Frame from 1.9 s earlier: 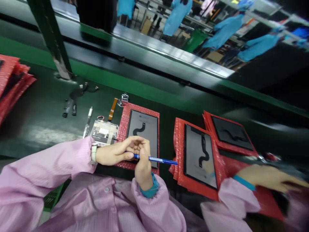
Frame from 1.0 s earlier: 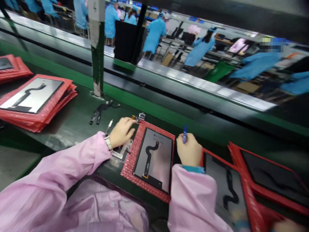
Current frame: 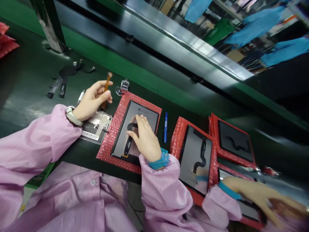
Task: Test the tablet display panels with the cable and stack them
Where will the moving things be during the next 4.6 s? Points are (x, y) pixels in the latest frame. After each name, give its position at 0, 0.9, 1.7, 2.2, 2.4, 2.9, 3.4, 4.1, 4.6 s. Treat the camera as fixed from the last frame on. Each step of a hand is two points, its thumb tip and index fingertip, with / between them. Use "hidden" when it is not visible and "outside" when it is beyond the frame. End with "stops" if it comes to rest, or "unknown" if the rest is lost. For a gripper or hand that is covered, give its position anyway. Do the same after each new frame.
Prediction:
orange flex test cable: (107, 89) (121, 117) (120, 127) (118, 121) (117, 119) (115, 114) (111, 110) stops
left hand: (113, 94)/(112, 86) (121, 119)/(117, 122) (121, 129)/(116, 130) (121, 126)/(115, 130) (122, 127)/(117, 129) (116, 112)/(117, 107) (99, 137)/(104, 128) (98, 143)/(110, 136) (117, 155)/(121, 141)
right hand: (128, 131)/(134, 116) (128, 125)/(124, 133) (123, 127)/(121, 135) (120, 129)/(119, 133) (118, 129)/(119, 133) (124, 129)/(121, 126) (164, 113)/(146, 112) (161, 132)/(157, 126) (153, 153)/(155, 144)

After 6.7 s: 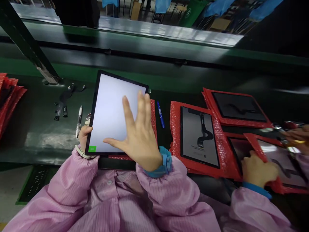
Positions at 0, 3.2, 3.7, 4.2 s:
tablet display panel: (117, 115) hidden (114, 120) (113, 114)
clear protective film: hidden hidden (119, 162) (126, 105)

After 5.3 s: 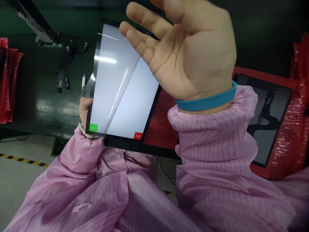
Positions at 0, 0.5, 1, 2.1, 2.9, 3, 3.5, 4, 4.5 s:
tablet display panel: (125, 85) (122, 82) (119, 78) hidden (122, 85) (121, 84) (159, 90) (160, 96) (155, 107)
clear protective film: (118, 77) (111, 85) (98, 85) hidden hidden hidden hidden hidden hidden
right hand: (155, 11)/outside (123, 108)/(94, 83) (123, 82)/(129, 90) (144, 133)/(132, 96) (164, 71)/(158, 57) (173, 63)/(169, 50) (185, 86)/(154, 52) (186, 80)/(157, 56) (189, 84)/(167, 64)

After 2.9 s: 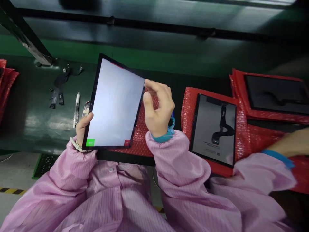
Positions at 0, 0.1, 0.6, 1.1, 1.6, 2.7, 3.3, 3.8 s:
tablet display panel: (115, 104) (114, 103) (142, 111) (143, 114) (141, 122) (136, 118) stops
orange flex test cable: hidden hidden (102, 94) (102, 94) (102, 94) (102, 94) (116, 113) (117, 113)
left hand: (91, 113)/(97, 112) (95, 111)/(100, 111) (150, 121)/(146, 90) (104, 134)/(105, 124) (107, 138)/(109, 126) (106, 118)/(112, 113) (114, 110)/(111, 115) (116, 111)/(114, 115)
right hand: (146, 95)/(141, 85) (153, 89)/(149, 80) (160, 108)/(138, 82) (160, 103)/(140, 84) (162, 106)/(148, 90) (128, 100)/(129, 99) (118, 112)/(118, 116) (119, 114)/(122, 117)

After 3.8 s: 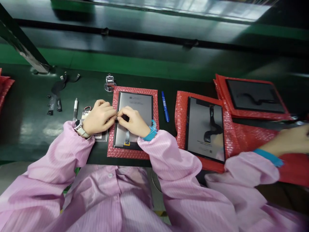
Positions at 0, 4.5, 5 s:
tablet display panel: (205, 130) (177, 152) (137, 137)
red bubble wrap sleeve: (203, 131) (168, 147) (130, 139)
orange flex test cable: (116, 117) (97, 95) (97, 95)
right hand: (118, 119)/(120, 121) (137, 159)/(134, 162) (153, 145)/(157, 134)

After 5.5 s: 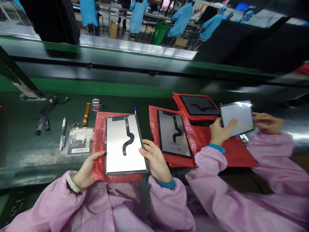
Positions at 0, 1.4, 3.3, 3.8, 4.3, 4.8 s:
blue pen: (136, 111) (136, 111) (131, 151) (131, 156) (131, 160) (137, 156)
tablet display panel: (125, 144) (116, 150) (119, 141) stops
red bubble wrap sleeve: (118, 147) (111, 147) stops
blue pen cap: hidden hidden (115, 160) (96, 169) (104, 169) (104, 164)
left hand: (107, 154)/(111, 152) (89, 116)/(94, 120) (118, 161)/(109, 170) (97, 170)/(102, 170) (106, 172)/(109, 168) (105, 166)/(107, 164)
right hand: (139, 148)/(141, 142) (139, 156)/(136, 164) (121, 152)/(120, 159) unknown

